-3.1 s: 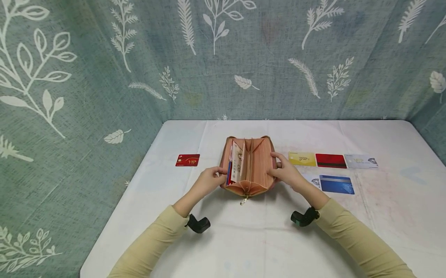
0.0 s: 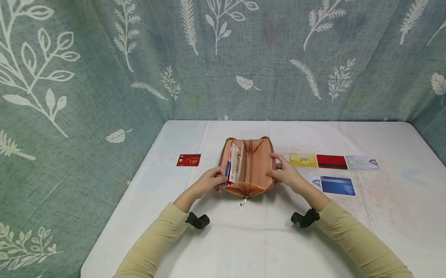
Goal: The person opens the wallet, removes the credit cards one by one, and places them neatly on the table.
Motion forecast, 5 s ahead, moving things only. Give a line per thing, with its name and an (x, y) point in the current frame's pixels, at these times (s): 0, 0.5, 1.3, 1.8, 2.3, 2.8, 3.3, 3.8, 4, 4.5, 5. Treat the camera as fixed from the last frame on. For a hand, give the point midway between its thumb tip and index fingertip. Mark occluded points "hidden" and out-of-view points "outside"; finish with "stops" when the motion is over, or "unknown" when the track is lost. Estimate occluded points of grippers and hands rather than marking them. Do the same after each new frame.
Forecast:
blue card with stripe: (227, 171) (226, 170) (223, 172) (222, 172) (217, 166) (217, 161) (210, 153) (199, 153) (193, 155) (184, 167) (185, 175)
left hand: (218, 178) (217, 178) (215, 173) (215, 181) (201, 168) (198, 163) (191, 159) (180, 159) (174, 160) (165, 169) (165, 176)

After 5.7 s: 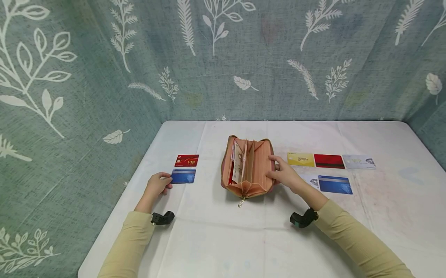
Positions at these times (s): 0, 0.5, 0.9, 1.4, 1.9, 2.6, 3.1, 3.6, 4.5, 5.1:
left hand: (163, 177) (164, 173) (172, 165) (195, 158) (217, 157) (219, 158) (218, 160) stops

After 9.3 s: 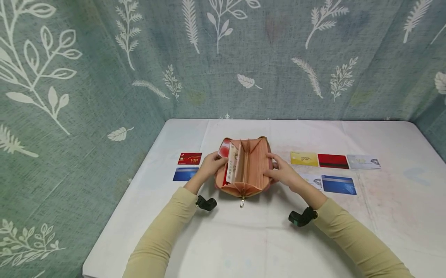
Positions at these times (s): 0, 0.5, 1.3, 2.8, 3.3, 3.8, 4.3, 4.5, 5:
white card with red circle: (224, 149) (227, 149) (225, 157) (223, 160) (220, 162) (218, 162) (218, 163) (216, 163) (214, 161)
left hand: (219, 158) (216, 149) (216, 157) (216, 154) (213, 158) (211, 156) (210, 160) (208, 162) (200, 161)

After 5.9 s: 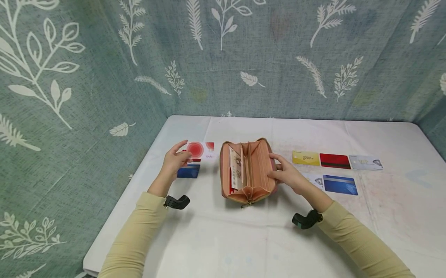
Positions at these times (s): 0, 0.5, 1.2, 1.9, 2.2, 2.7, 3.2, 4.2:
white card with red circle: (200, 150) (179, 150) (166, 155) (169, 155) (168, 154) (169, 155) (169, 154) (173, 154)
left hand: (181, 146) (160, 148) (148, 154) (153, 154) (153, 154) (154, 157) (154, 156) (175, 148)

